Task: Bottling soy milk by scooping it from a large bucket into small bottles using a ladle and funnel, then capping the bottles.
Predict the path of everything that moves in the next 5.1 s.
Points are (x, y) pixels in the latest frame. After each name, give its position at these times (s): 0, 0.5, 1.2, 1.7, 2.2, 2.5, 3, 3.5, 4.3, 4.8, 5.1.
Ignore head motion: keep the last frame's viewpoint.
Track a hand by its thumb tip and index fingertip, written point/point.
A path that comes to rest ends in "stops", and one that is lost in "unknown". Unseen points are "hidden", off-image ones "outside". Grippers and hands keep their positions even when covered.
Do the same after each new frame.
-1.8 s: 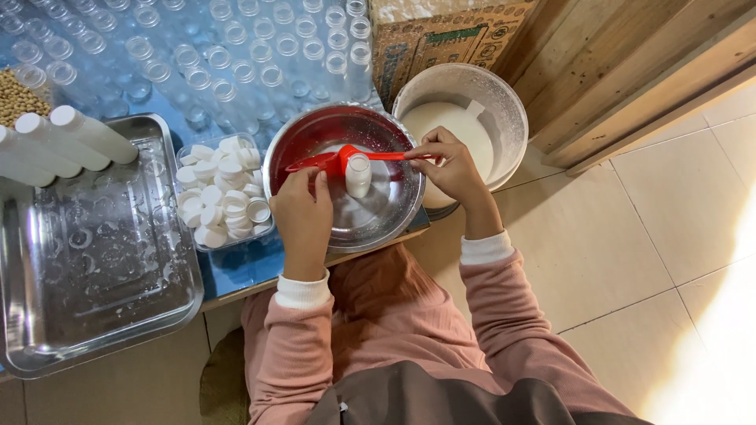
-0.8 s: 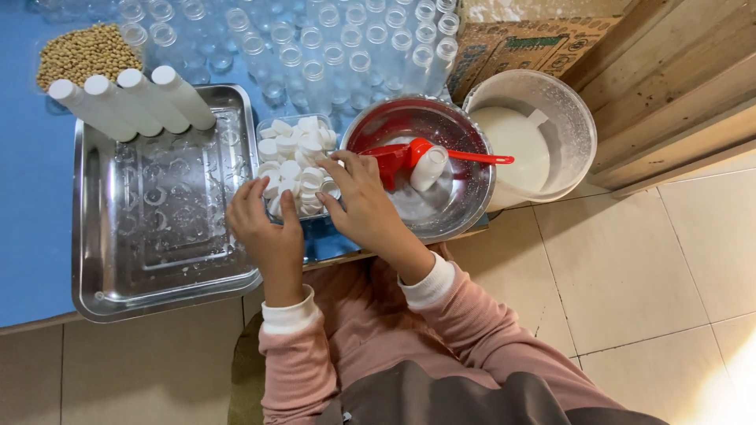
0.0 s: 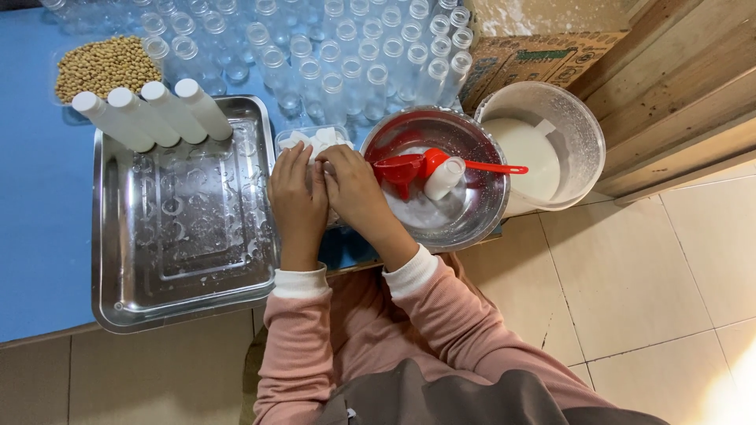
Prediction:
small bottle of soy milk: (444, 178) (444, 178) (459, 181) (442, 186) (435, 194) (431, 192) (432, 191) (435, 190) (439, 191) stops
left hand: (321, 165)/(312, 148) (305, 162)/(301, 146) (440, 185)/(430, 170) (459, 190)/(455, 170) (443, 200)/(443, 180) (442, 201)/(438, 180) (446, 199)/(436, 179) (445, 196)/(433, 177) stops
right hand: (326, 174)/(313, 160) (345, 179)/(338, 155) (481, 184)/(490, 164) (463, 185)/(465, 170) (440, 198)/(445, 182) (437, 194)/(443, 186) stops

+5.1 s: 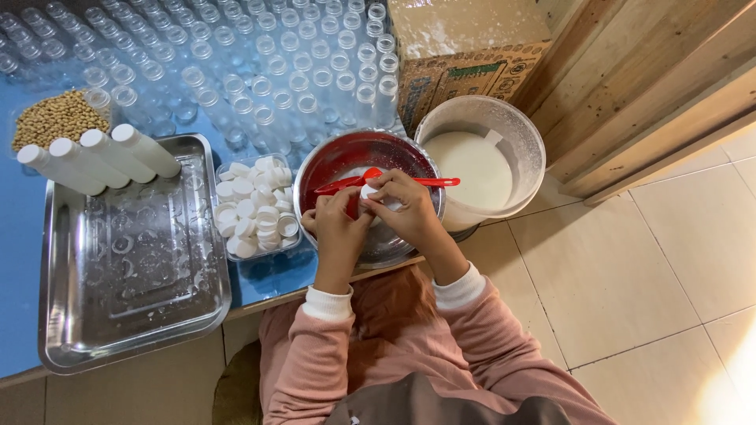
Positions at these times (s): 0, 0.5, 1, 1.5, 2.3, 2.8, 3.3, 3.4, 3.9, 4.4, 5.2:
small bottle of soy milk: (369, 201) (368, 201) (369, 202) (354, 198) (179, 135) (185, 127) (172, 139) stops
white bottle cap: (370, 191) (368, 192) (368, 192) (351, 188) (174, 125) (171, 110) (152, 121) stops
empty clear plastic bottle: hidden hidden hidden hidden (121, 70) (121, 70) (121, 70) (121, 70) (139, 72) (139, 82) (376, 183)
left hand: (374, 204)/(364, 189) (375, 203)/(363, 189) (375, 205)/(364, 190) (345, 196)/(347, 186) (180, 143)/(161, 125) (177, 136)/(166, 131) (202, 133)/(196, 144) (207, 131)/(200, 134) (221, 127)/(185, 101) (210, 125)/(191, 98) (376, 200)/(369, 173)
right hand: (363, 201)/(368, 197) (363, 202)/(366, 184) (362, 199)/(369, 188) (341, 199)/(353, 178) (170, 140)/(168, 116) (174, 125)/(172, 103) (213, 86)/(199, 80) (218, 90)/(197, 76) (211, 100)/(203, 90) (197, 109)/(201, 103) (366, 193)/(366, 167)

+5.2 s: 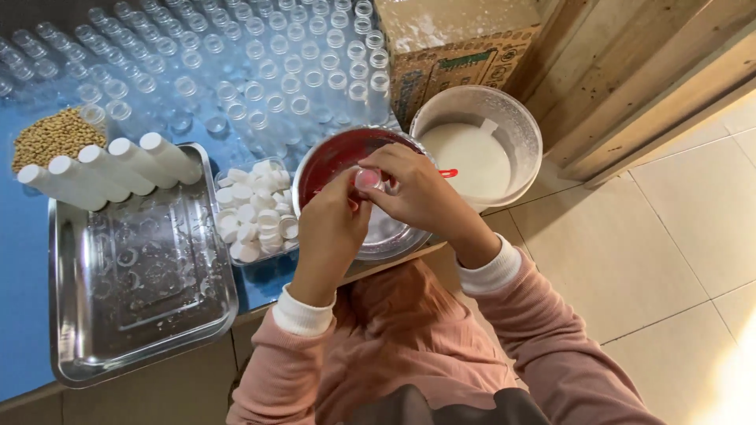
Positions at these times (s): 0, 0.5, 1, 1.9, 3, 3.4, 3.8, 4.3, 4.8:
red plastic ladle: (439, 172) (439, 172) (399, 171) (441, 209) (431, 214) (434, 215) (482, 165) (466, 128) (463, 123)
red plastic funnel: (331, 167) (331, 167) (339, 188) (333, 156) (362, 155) stops
empty clear plastic bottle: (367, 185) (392, 176) (376, 191) stops
left hand: (369, 198)/(361, 171) (356, 196)/(349, 177) (340, 186)/(328, 178) (331, 192)/(327, 176) (349, 186)/(344, 158) (330, 189)/(322, 161) (325, 178)/(337, 175) (330, 175)/(344, 176) (330, 173)/(345, 173)
right hand: (359, 192)/(358, 166) (377, 180)/(388, 140) (398, 182)/(393, 171) (458, 223)/(440, 222) (453, 232)/(433, 220) (450, 236)/(439, 224) (496, 195)/(489, 180) (468, 127)/(464, 131) (453, 108)/(453, 132)

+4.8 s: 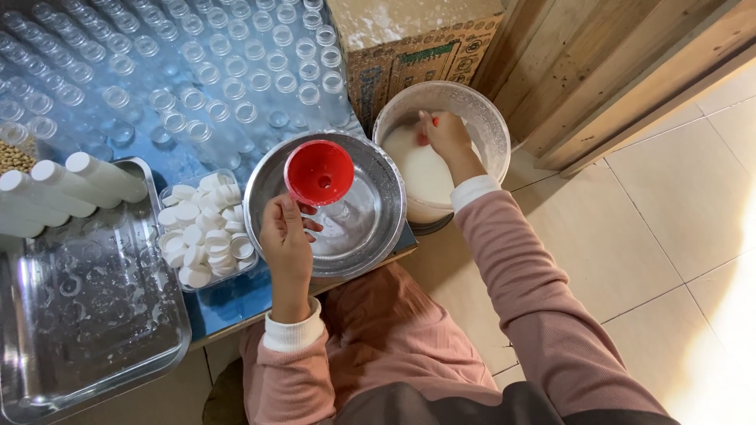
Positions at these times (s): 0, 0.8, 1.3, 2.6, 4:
red plastic ladle: (428, 130) (436, 126) (426, 176) (443, 178) hidden
right hand: (420, 113)/(423, 136) (435, 119)/(439, 138) (412, 146)/(417, 163) (432, 160)/(435, 171) (435, 129)/(437, 144)

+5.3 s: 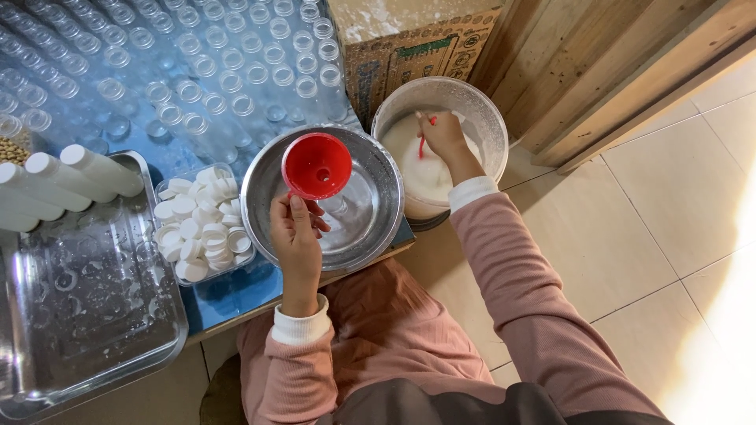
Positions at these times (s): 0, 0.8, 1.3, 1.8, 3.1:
right hand: (419, 117)/(417, 135) (435, 125)/(439, 136) (418, 113)/(414, 131) (409, 130)/(415, 147) (417, 103)/(412, 128)

